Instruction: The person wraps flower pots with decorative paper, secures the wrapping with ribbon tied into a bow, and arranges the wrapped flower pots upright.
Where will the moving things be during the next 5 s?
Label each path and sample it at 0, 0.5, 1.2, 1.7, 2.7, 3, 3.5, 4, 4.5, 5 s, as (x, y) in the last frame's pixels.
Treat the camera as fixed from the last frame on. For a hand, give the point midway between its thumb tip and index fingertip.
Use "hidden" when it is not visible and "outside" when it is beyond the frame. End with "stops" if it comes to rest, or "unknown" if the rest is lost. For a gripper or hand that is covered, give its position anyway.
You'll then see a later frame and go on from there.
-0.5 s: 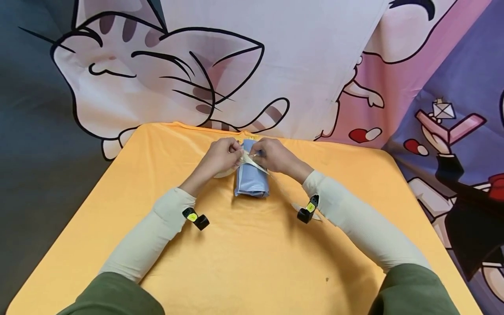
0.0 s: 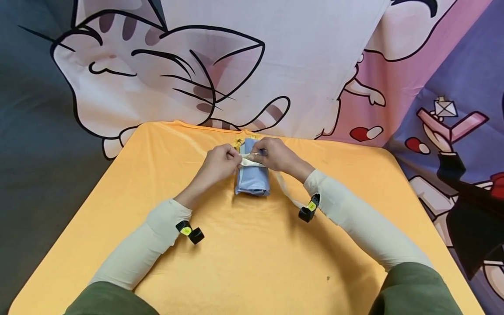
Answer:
left hand: (240, 158) (250, 151) (250, 156) (252, 156) (250, 159) stops
right hand: (250, 159) (251, 157) (249, 154) (259, 158) (260, 168) (258, 165) (254, 163) (249, 154) (251, 157) (254, 156)

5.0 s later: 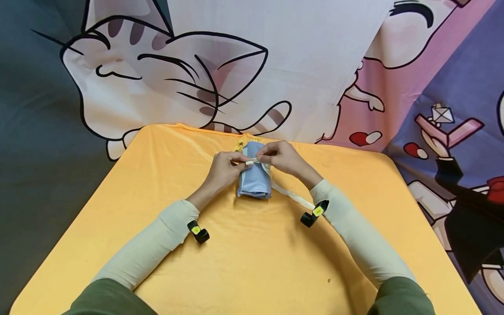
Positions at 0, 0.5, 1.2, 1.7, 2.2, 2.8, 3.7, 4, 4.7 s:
yellow flower pot wrapped in blue paper: (254, 169) (254, 169) (254, 169) (254, 169) (254, 169) (255, 168) (259, 137) (258, 146) (259, 146)
cream ribbon: (255, 161) (258, 160) (257, 161) (256, 162) (255, 161) (252, 156) (258, 148) (251, 161) (255, 157)
left hand: (252, 163) (250, 161) (238, 162) (233, 162) (234, 151) (247, 151) (253, 138) (243, 146) (253, 145)
right hand: (257, 158) (265, 156) (275, 165) (275, 167) (283, 156) (261, 166) (266, 139) (269, 150) (267, 152)

